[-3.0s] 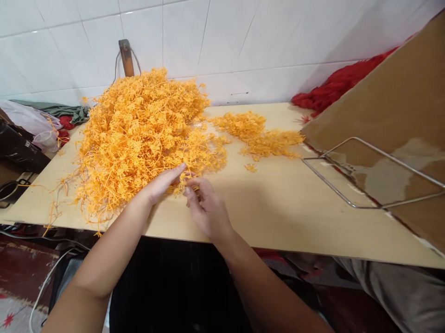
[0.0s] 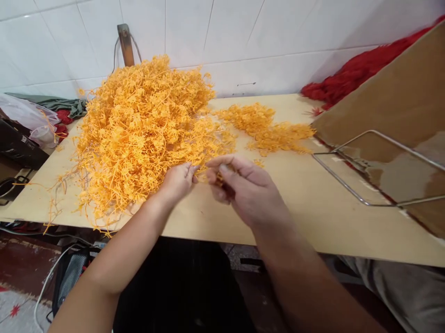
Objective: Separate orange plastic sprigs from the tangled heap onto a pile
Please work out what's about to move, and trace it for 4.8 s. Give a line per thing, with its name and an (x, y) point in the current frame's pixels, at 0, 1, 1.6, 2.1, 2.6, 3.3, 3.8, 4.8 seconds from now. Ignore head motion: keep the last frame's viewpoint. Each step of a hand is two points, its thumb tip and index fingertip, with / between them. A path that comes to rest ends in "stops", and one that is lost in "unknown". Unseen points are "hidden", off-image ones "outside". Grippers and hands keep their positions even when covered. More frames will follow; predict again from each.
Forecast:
orange plastic sprig: (207, 173) (199, 181) (204, 165) (198, 166) (195, 172) (200, 173) (198, 169) (197, 174)
left hand: (198, 166)/(198, 178) (194, 177)/(192, 178) (192, 176)/(192, 178) (198, 174)/(195, 177) (195, 160)/(198, 175) (189, 158)/(198, 167) (190, 157)/(193, 168) (193, 158)/(194, 172)
right hand: (213, 167)/(206, 172) (196, 195)/(206, 210) (208, 158)/(209, 165) (199, 159)/(207, 173) (194, 179)/(202, 192) (211, 170)/(203, 164) (193, 168)/(199, 168) (199, 172)/(200, 177)

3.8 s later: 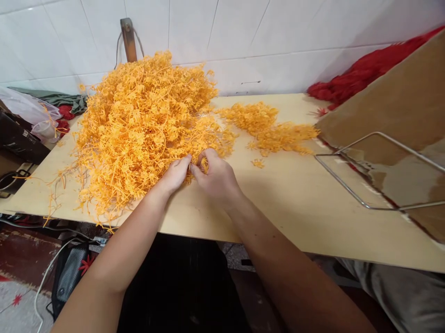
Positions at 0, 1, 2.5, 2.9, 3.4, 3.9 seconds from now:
left hand: (190, 155)/(192, 167) (192, 157)/(193, 170) (192, 155)/(194, 173) (195, 158)/(192, 175) (192, 153)/(194, 170) (199, 166)/(195, 174)

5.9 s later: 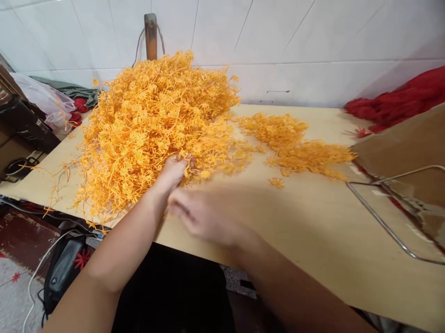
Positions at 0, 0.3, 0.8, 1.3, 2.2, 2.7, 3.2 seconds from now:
orange plastic sprig: hidden hidden hidden hidden (189, 173) (193, 172) (181, 199)
left hand: (194, 162)/(193, 162) (196, 157)/(197, 163) (198, 157)/(195, 162) (200, 160)/(200, 166) (188, 154)/(192, 158) stops
right hand: (171, 204)/(178, 210) (201, 177)/(207, 177) (183, 182)/(198, 186) (197, 182)/(199, 188) (266, 155)/(277, 146) (195, 171)/(213, 180) (182, 216)/(193, 227)

